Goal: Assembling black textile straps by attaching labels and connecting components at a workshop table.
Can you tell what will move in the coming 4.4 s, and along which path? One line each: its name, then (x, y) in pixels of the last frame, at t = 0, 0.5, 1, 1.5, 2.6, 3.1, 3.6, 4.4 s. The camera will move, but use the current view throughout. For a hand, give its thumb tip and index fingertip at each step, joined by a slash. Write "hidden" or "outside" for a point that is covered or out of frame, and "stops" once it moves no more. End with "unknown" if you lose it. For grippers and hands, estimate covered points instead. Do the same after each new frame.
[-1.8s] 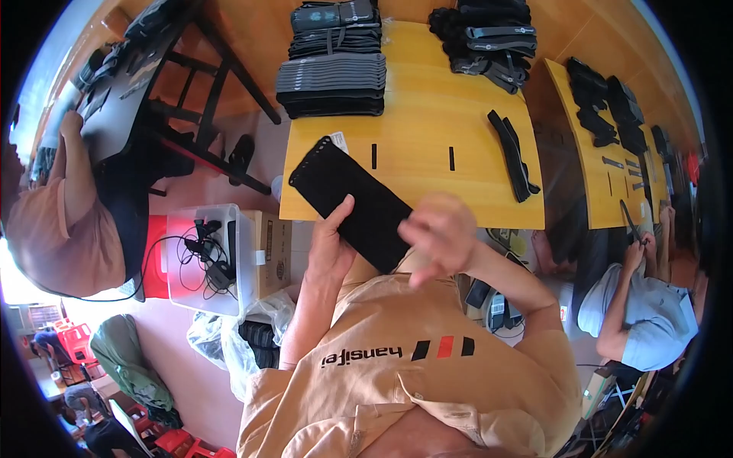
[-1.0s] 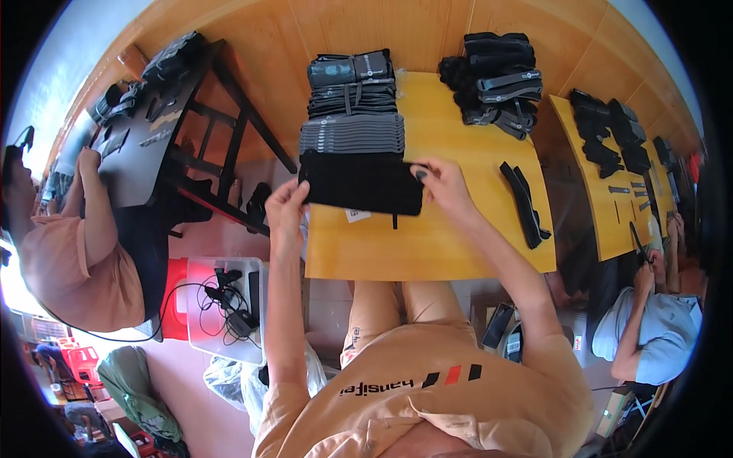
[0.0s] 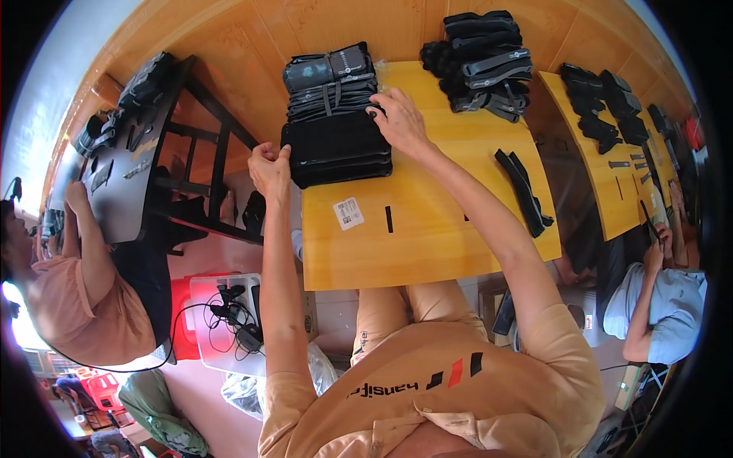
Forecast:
bunch of black straps: (522, 191) (522, 191) (522, 191) (517, 179) (517, 176) (513, 177) (502, 186) (434, 256)
left hand: (286, 147)/(272, 148) (334, 136)/(326, 113) (332, 136)/(322, 112) (411, 353)/(522, 331) unknown
right hand: (371, 111)/(375, 105) (346, 140)/(339, 114) (351, 143)/(343, 114) (528, 190)/(533, 180) (518, 205)/(533, 183) (516, 206)/(532, 185) (510, 215)/(507, 207) (443, 246)/(441, 237)

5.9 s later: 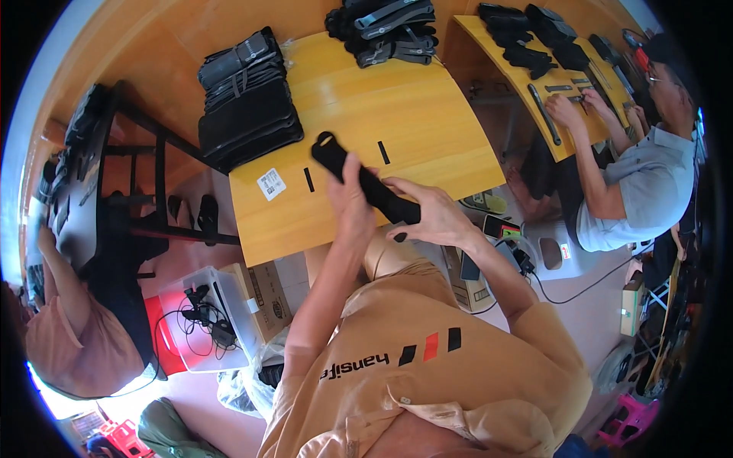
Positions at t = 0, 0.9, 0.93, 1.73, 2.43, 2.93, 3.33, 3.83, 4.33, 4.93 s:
bunch of black straps: (366, 183) (445, 120) (446, 123) (445, 139) (444, 141) (444, 121) stops
bundle of grey logo straps: hidden hidden hidden hidden (482, 143) (507, 180) (397, 204) (285, 232) (295, 216) (296, 211)
left hand: (345, 154)/(347, 157) (388, 181)/(392, 179) (395, 178)/(395, 174) (440, 151)/(449, 139) (445, 151)/(448, 139) (427, 151)/(440, 127) (334, 223)/(340, 215) (322, 227)/(321, 214) (315, 213)/(327, 204) (340, 225)/(335, 207)
right hand: (398, 221)/(396, 181) (460, 151)/(467, 133) (461, 152)/(467, 134) (462, 164)/(467, 152) (489, 150)/(491, 147) (505, 156)/(496, 149) (406, 163)/(397, 155) (342, 221)/(341, 219) (367, 218)/(356, 210) (366, 222)/(359, 220)

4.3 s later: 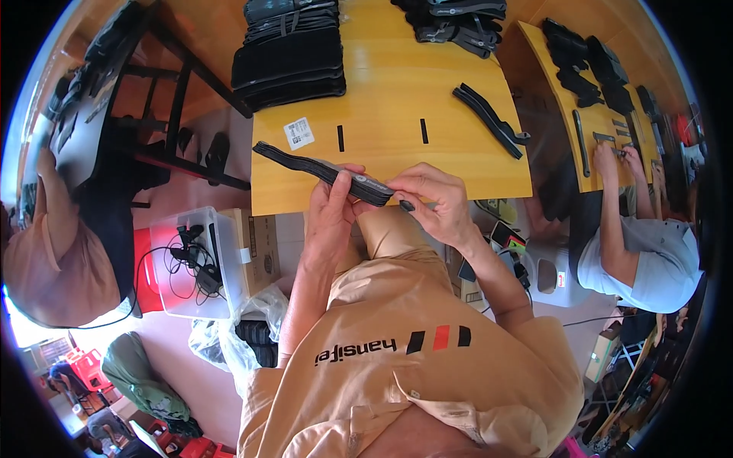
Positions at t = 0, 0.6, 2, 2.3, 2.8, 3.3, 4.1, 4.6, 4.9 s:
bundle of grey logo straps: (324, 172) (326, 167) (334, 167) (343, 164) (348, 164) (372, 165) (376, 168) (409, 195) (398, 212)
left hand: (346, 174)/(360, 168) (371, 194)/(367, 172) (387, 213)/(379, 184) (378, 198)/(381, 189) (373, 192)/(383, 209) (387, 196)/(394, 214) (388, 200)/(395, 222) (407, 216)/(389, 237) (398, 222)/(391, 247)
right hand: (401, 193)/(392, 182) (399, 198)/(394, 193) (401, 209)/(404, 203) (400, 211)/(402, 206) (410, 219)/(410, 213) (410, 226)/(410, 220) (409, 220)/(414, 223) (412, 228)/(414, 232) (420, 224)/(423, 239)

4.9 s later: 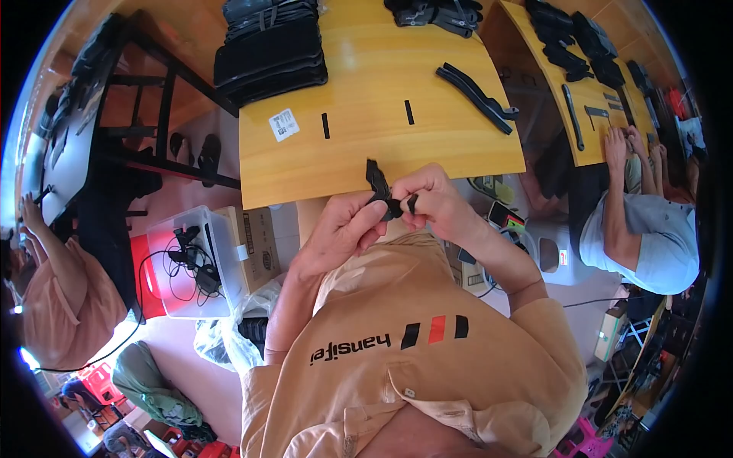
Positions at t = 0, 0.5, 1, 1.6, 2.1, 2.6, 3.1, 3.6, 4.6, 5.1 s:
bundle of grey logo straps: (380, 189) (379, 164) (363, 185) (215, 232) (277, 165) (271, 156) stops
single grey logo strap: hidden hidden (414, 147) (542, 97) (460, 120) (369, 207) (364, 162) (361, 125) (363, 109) (363, 109)
left hand: (384, 201)/(379, 229) (374, 182)/(381, 208) (332, 195)/(331, 228) (179, 279)/(194, 292) (274, 203)/(301, 208) (355, 199)/(384, 201) (332, 170)/(331, 160) (319, 130)/(321, 129) (322, 113)/(320, 115) (322, 116)/(316, 115)
right hand: (406, 202)/(411, 217) (389, 191)/(403, 192) (432, 126)/(442, 143) (563, 68)/(567, 93) (508, 136)/(500, 136) (438, 192)/(427, 179) (424, 156)/(418, 145) (413, 126)/(411, 124) (411, 108)/(410, 105) (409, 107)/(411, 107)

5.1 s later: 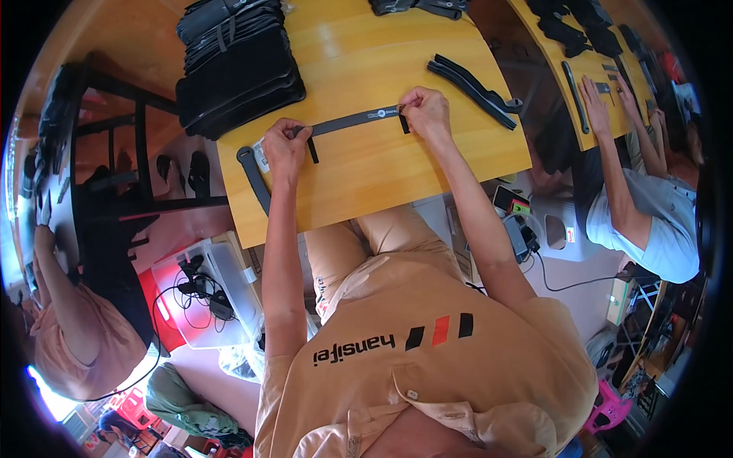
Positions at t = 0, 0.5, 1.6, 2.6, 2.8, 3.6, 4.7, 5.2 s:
bundle of grey logo straps: (258, 187) (258, 187) (258, 187) (273, 214) (279, 220) (273, 219) stops
left hand: (306, 131)/(300, 130) (302, 132)/(293, 131) (344, 159)/(319, 126) (284, 213)/(277, 213) (288, 213)/(288, 209) (317, 232)/(313, 223) (334, 232)/(318, 221) (336, 230)/(321, 218)
right hand: (401, 107)/(402, 106) (402, 107)/(403, 105) (380, 145)/(391, 109) (335, 238)/(321, 224) (325, 260)/(306, 243) (350, 236)/(338, 233) (355, 236)/(349, 233) (358, 230)/(351, 227)

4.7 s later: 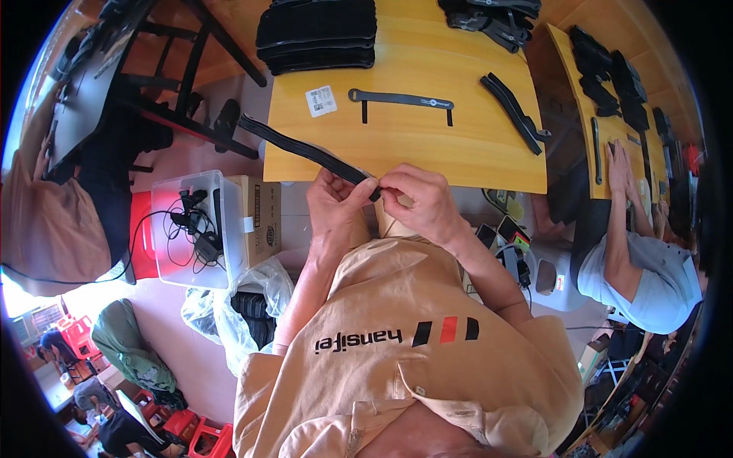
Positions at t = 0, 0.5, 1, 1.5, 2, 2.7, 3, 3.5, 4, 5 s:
bundle of grey logo straps: (309, 152) (309, 154) (315, 153) (330, 154) (332, 152) (318, 143) (313, 146) (328, 152) (347, 165) (354, 167)
left hand: (370, 179)/(355, 168) (373, 179)/(359, 166) (370, 180)/(358, 169) (363, 179)/(363, 170) (367, 181)/(365, 171) (366, 178)/(362, 176) (357, 193)/(358, 201) (351, 190)/(359, 203) (359, 206)/(361, 229) (357, 209)/(361, 229)
right hand: (388, 190)/(385, 183) (391, 186)/(387, 180) (390, 187)/(387, 181) (399, 185)/(389, 177) (390, 198)/(384, 181) (385, 189)/(383, 183) (370, 193)/(366, 188) (369, 208)/(369, 197) (372, 223)/(370, 219) (364, 223)/(378, 216)

